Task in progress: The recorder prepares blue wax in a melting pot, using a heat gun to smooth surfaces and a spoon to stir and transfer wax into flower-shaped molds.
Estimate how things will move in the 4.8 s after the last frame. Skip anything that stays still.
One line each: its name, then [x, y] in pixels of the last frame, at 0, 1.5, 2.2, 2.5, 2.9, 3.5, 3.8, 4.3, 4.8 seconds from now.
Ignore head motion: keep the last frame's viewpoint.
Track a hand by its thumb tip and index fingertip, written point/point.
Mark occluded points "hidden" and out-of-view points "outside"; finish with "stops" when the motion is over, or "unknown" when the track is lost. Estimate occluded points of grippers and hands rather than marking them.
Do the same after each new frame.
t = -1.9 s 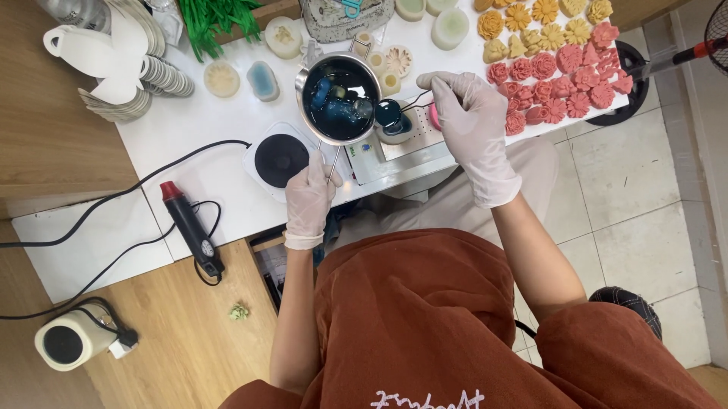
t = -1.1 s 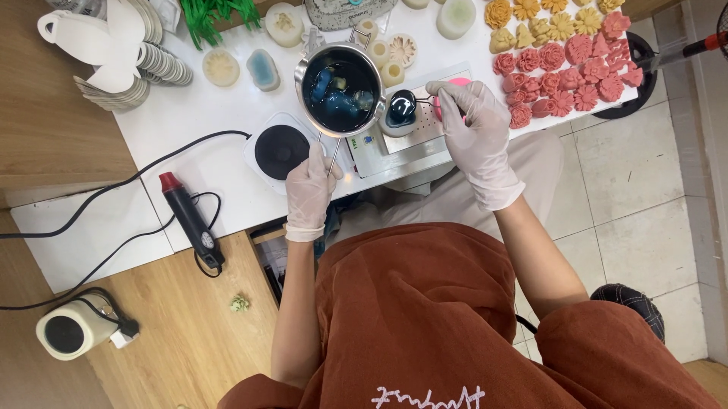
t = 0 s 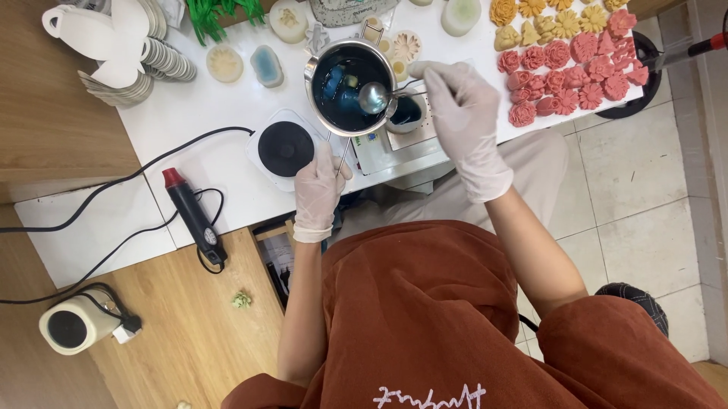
small metal spoon: [384, 95] [391, 99] [418, 106] [422, 98] [419, 103] [354, 103] [348, 103] [364, 99] [401, 99]
right hand: [427, 78]/[418, 70] [432, 73]/[423, 67] [456, 93]/[449, 85] [451, 101]/[445, 87] [445, 113]/[436, 101] [380, 105]/[373, 92] [377, 103]/[370, 90] [403, 80]/[395, 74] [443, 83]/[433, 77]

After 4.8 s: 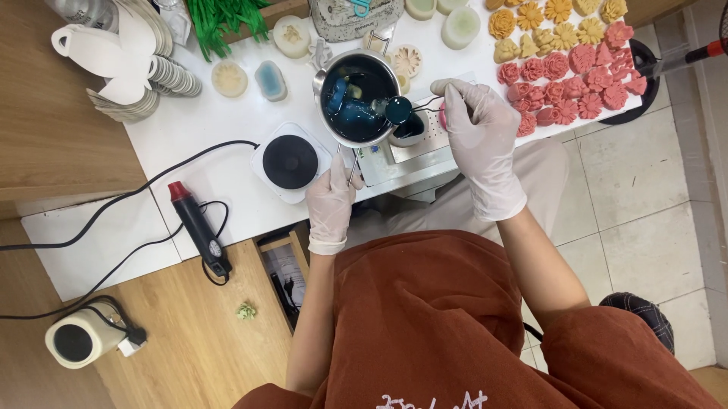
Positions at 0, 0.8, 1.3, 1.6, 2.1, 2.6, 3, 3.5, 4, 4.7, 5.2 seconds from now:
small metal spoon: [407, 109] [425, 108] [426, 111] [383, 115] [362, 119] [367, 116] [402, 110] [425, 116] [425, 107] [391, 107] [362, 123]
right hand: [448, 92]/[438, 86] [453, 114]/[449, 101] [462, 114]/[456, 100] [421, 105]/[413, 94] [388, 124]/[381, 111] [404, 99]/[398, 92] [444, 95]/[436, 88] [460, 109]/[455, 99] [450, 121]/[445, 109] [431, 99]/[423, 88] [395, 115]/[387, 105]

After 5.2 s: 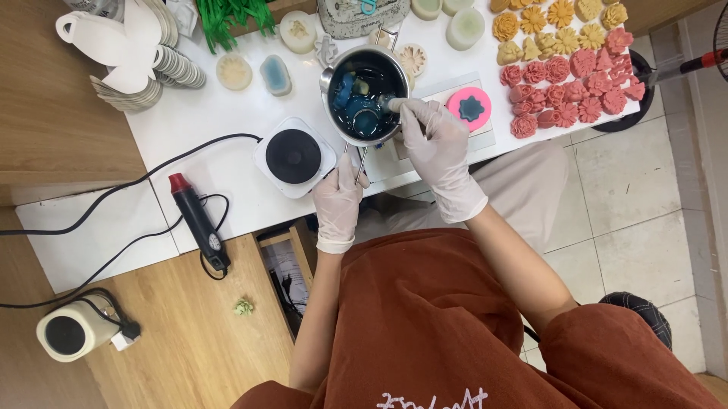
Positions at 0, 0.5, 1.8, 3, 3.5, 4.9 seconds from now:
steel melting pot: [367, 95] [366, 98] [331, 111] [277, 162] [296, 160] [296, 160]
small metal spoon: [371, 118] [402, 107] [433, 105] hidden [318, 173] [318, 173]
left hand: [348, 157]/[366, 185] [348, 158]/[366, 182] [313, 167]/[338, 194] [284, 207]/[312, 220] [276, 206]/[276, 203] [419, 190]/[392, 139]
right hand: [404, 111]/[397, 101] [446, 89]/[439, 83] [475, 98]/[470, 89] [298, 165]/[275, 145] [313, 181]/[309, 137] [466, 219]/[474, 187]

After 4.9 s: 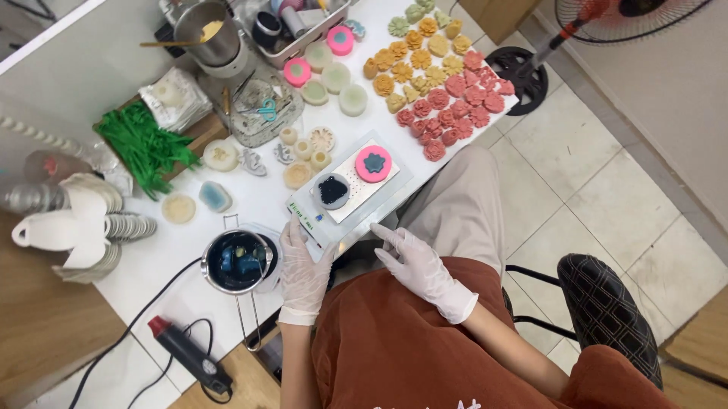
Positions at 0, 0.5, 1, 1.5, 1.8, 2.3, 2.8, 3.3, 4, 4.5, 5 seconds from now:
pink mold with blue flower cavity: [373, 164] [373, 164] [373, 164] [368, 172] [366, 179] [386, 100] [369, 41] [362, 42] [366, 28] stops
left hand: [332, 245]/[290, 213] [338, 227]/[307, 185] [332, 215]/[302, 175] [328, 210]/[291, 174] [330, 208]/[289, 173] [329, 214]/[282, 185] [328, 223]/[279, 209] [332, 221]/[285, 202] [330, 203]/[291, 174] [330, 205]/[297, 173] [332, 206]/[301, 175]
right hand: [379, 255]/[373, 225] [379, 240]/[379, 199] [357, 195]/[348, 151] [378, 173]/[337, 140] [371, 164]/[349, 160] [392, 92]/[368, 77] [370, 40]/[357, 24] [364, 45]/[350, 24] [352, 158]/[322, 129] [342, 197]/[311, 158] [343, 200]/[315, 171]

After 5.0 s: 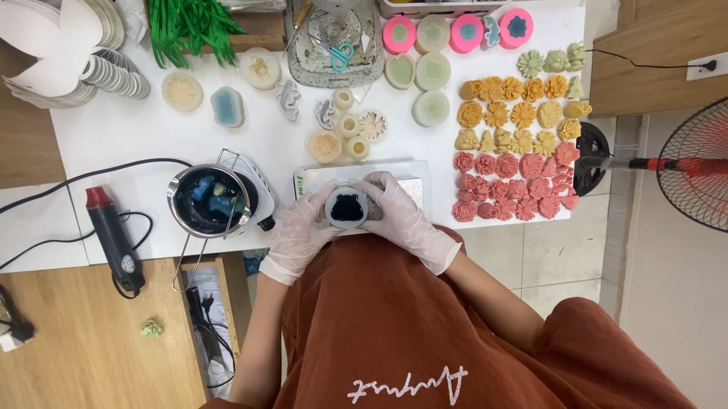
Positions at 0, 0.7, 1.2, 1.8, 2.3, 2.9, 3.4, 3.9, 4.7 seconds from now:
translucent round mold with dark blue wax: [346, 207] [380, 210] [410, 207] [408, 201] [410, 201] [407, 195] [398, 209] stops
left hand: [344, 230]/[335, 181] [380, 227]/[375, 183] [408, 226]/[406, 180] [409, 219]/[403, 176] [386, 224]/[382, 174] [369, 228]/[362, 176] [323, 230]/[314, 178] [288, 222]/[272, 181] [280, 219]/[261, 186]
right hand: [359, 227]/[351, 183] [388, 228]/[386, 186] [415, 225]/[416, 181] [415, 220]/[415, 177] [423, 227]/[424, 172] [405, 228]/[404, 165] [406, 182]/[414, 133] [342, 118]/[336, 94] [325, 113]/[321, 102]

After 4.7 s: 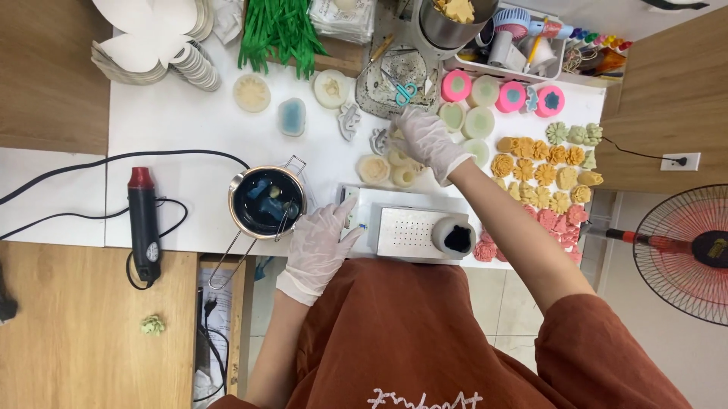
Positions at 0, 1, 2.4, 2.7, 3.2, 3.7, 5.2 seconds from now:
oblong light blue mold: [292, 117] hidden [447, 155] [442, 155] [448, 150] [477, 152] [477, 152]
round cream silicone mold: [331, 89] [331, 89] [331, 89] [331, 89] [331, 89] [331, 89] [376, 128]
left hand: [362, 229]/[351, 195] [311, 143]/[298, 95] [444, 175]/[441, 134] [434, 175]/[433, 139] [442, 169]/[440, 137] [445, 154]/[441, 126] [377, 146]/[364, 128]
right hand: [394, 142]/[392, 132] [526, 198]/[533, 183] [562, 256]/[568, 245] [563, 254]/[570, 243] [561, 246]/[568, 234] [562, 239]/[569, 223] [564, 239]/[573, 223]

